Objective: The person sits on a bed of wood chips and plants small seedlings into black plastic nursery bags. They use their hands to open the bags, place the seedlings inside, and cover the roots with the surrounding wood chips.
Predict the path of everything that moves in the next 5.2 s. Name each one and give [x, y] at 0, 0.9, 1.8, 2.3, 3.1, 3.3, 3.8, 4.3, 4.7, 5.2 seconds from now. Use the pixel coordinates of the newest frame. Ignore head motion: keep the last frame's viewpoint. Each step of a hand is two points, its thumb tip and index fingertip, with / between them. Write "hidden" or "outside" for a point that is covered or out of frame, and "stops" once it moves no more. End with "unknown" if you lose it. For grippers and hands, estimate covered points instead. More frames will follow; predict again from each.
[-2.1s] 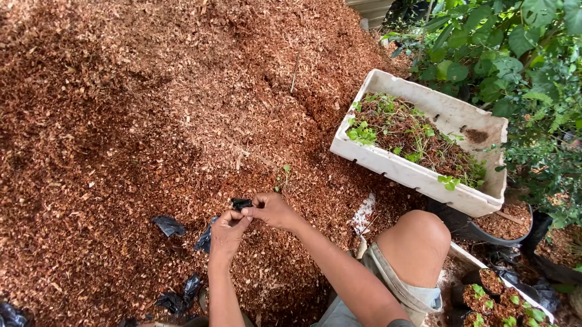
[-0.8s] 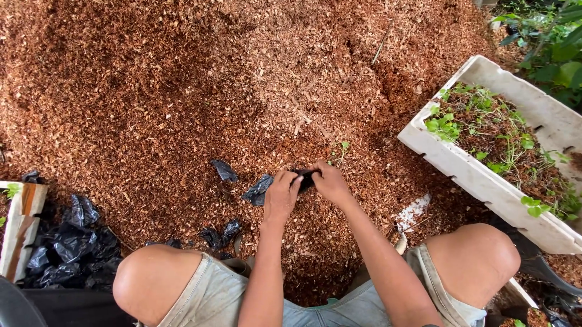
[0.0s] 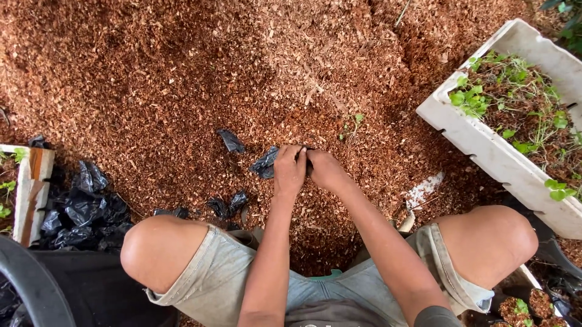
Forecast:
black plastic nursery bag: [308, 160] [303, 160] [310, 167] [319, 165] [317, 158] [314, 163] [321, 160] [326, 157] [326, 156] [320, 158]
left hand: [302, 151]/[305, 150] [291, 149]/[298, 144] [304, 166]/[304, 153] [311, 171]/[313, 145] [309, 171]/[315, 140] [312, 173]/[314, 139] [314, 177]/[316, 143] [318, 174]/[323, 145] [313, 174]/[322, 147] [311, 153]/[311, 154]
right hand: [312, 169]/[306, 167] [318, 164]/[316, 166] [328, 139]/[325, 136] [330, 162]/[331, 153] [337, 171]/[341, 158] [326, 143]/[323, 132] [328, 156]/[330, 151] [327, 154]/[331, 149] [333, 162]/[328, 156] [335, 158]/[327, 147]

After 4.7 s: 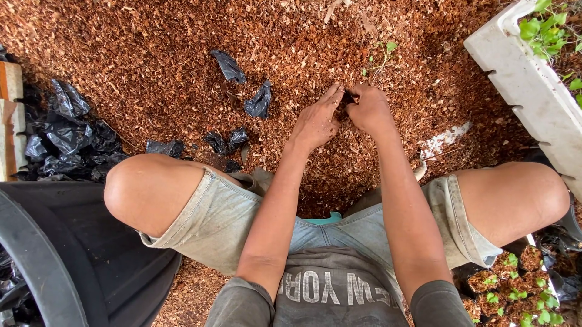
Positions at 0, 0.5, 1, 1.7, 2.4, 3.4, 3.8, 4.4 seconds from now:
black plastic nursery bag: [345, 103] [337, 105] [339, 102] [334, 104] [333, 101] [330, 99] [340, 103] [337, 103]
left hand: [328, 123]/[341, 91] [325, 99]/[326, 100] [326, 104]/[325, 108] [332, 101]/[332, 78] [329, 96]/[335, 92] [320, 94]/[323, 96] [329, 98]/[331, 94] [328, 107]/[326, 92]
right hand: [350, 111]/[346, 103] [356, 106]/[348, 91] [343, 119]/[333, 109] [340, 127]/[334, 119] [336, 121]/[328, 113] [337, 120]/[326, 111] [337, 123]/[330, 114] [335, 125]/[329, 118]

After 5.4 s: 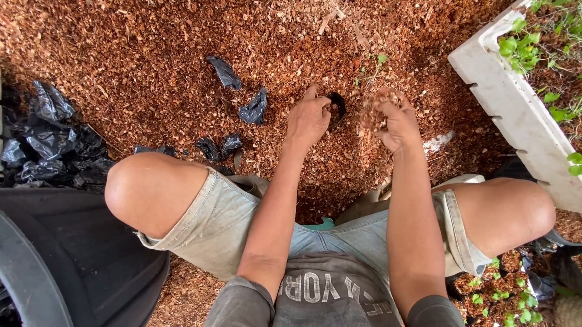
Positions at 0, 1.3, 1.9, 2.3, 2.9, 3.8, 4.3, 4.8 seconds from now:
left hand: [324, 112]/[331, 103] [322, 106]/[325, 103] [322, 104]/[327, 98] [330, 101]/[331, 85] [328, 103]/[331, 92] [324, 105]/[325, 108] [323, 99]/[327, 97] [322, 100]/[323, 90]
right hand: [373, 105]/[381, 86] [342, 128]/[326, 120] [342, 131]/[329, 106] [339, 131]/[336, 127] [331, 133]/[329, 130] [328, 129]/[327, 111] [320, 133]/[327, 107] [330, 114]/[332, 113]

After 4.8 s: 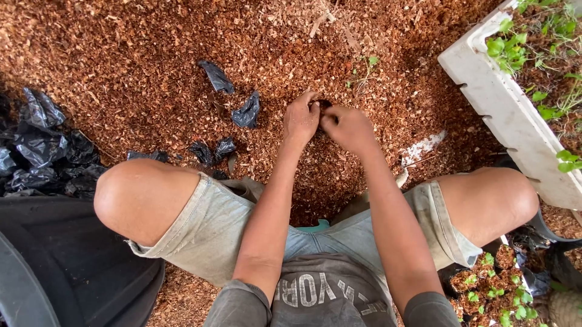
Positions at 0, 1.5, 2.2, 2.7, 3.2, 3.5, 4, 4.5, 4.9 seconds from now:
black plastic nursery bag: [322, 109] [328, 126] stops
small green seedling: [367, 68] [326, 91] [328, 94] [337, 87] [332, 99] [334, 97] [291, 65] [298, 66] [307, 66]
left hand: [316, 107]/[317, 97] [321, 104]/[322, 105] [322, 109]/[322, 108] [312, 106]/[309, 82] [326, 109]/[329, 101] [325, 107]/[328, 97] [292, 78]/[291, 74] [302, 82]/[299, 75] [310, 81]/[309, 75]
right hand: [324, 121]/[326, 119] [337, 105]/[340, 104] [343, 102]/[335, 98] [338, 100]/[339, 99] [333, 108]/[332, 108] [337, 107]/[332, 108] [337, 119]/[329, 115] [325, 116]/[323, 118] [324, 120]/[322, 110]

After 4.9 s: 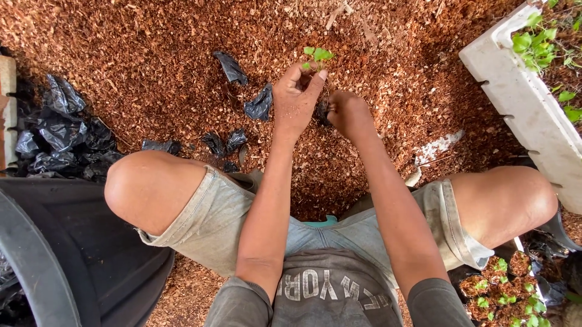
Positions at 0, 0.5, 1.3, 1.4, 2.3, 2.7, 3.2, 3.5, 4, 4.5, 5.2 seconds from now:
small green seedling: [317, 58] [343, 73] [337, 100] [338, 99] [342, 104] [345, 113] [346, 116] [344, 108] [340, 100] [330, 94] [333, 97]
left hand: [320, 74]/[319, 67] [343, 91]/[343, 85] [325, 108]/[329, 107] [327, 107]/[331, 106] [333, 112]/[331, 114] [334, 113]/[335, 114] [334, 112]/[337, 113] [335, 109]/[336, 107] [333, 108]/[329, 112] [327, 103]/[327, 106] [329, 105]/[328, 105]
right hand: [334, 114]/[332, 104] [376, 96]/[382, 90] [344, 113]/[347, 104] [345, 117]/[347, 105] [358, 129]/[358, 103] [359, 110]/[363, 102] [354, 92]/[344, 89] [358, 86]/[347, 81] [355, 137]/[356, 125] [357, 108]/[352, 102] [350, 125]/[341, 119]

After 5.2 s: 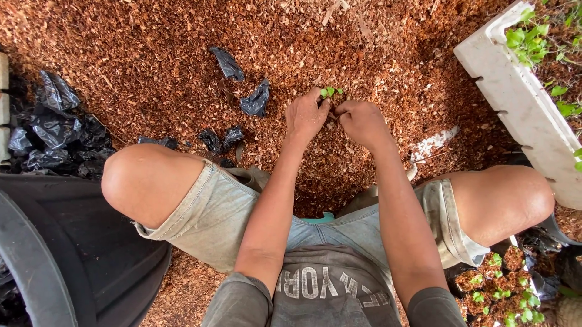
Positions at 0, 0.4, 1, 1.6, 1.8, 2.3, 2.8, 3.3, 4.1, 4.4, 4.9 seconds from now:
small green seedling: [329, 93] [334, 96] [339, 108] [334, 101] [333, 99] [337, 103] [337, 103] [337, 103] [332, 96] [330, 93] [338, 105]
left hand: [325, 101]/[324, 101] [329, 105]/[329, 96] [332, 111]/[333, 103] [333, 103]/[336, 101] [328, 98]/[330, 96] [314, 93]/[317, 79] [317, 95]/[320, 90] [318, 107]/[318, 98] [336, 99]/[332, 101] [331, 98]/[329, 100] [319, 110]/[326, 103]
right hand: [346, 121]/[337, 114] [360, 104]/[352, 101] [355, 115]/[355, 107] [338, 81]/[330, 80] [354, 74]/[343, 67] [352, 111]/[352, 115] [376, 110]/[379, 116] [358, 108]/[354, 98] [357, 109]/[358, 104] [360, 105]/[357, 94] [352, 121]/[353, 112]

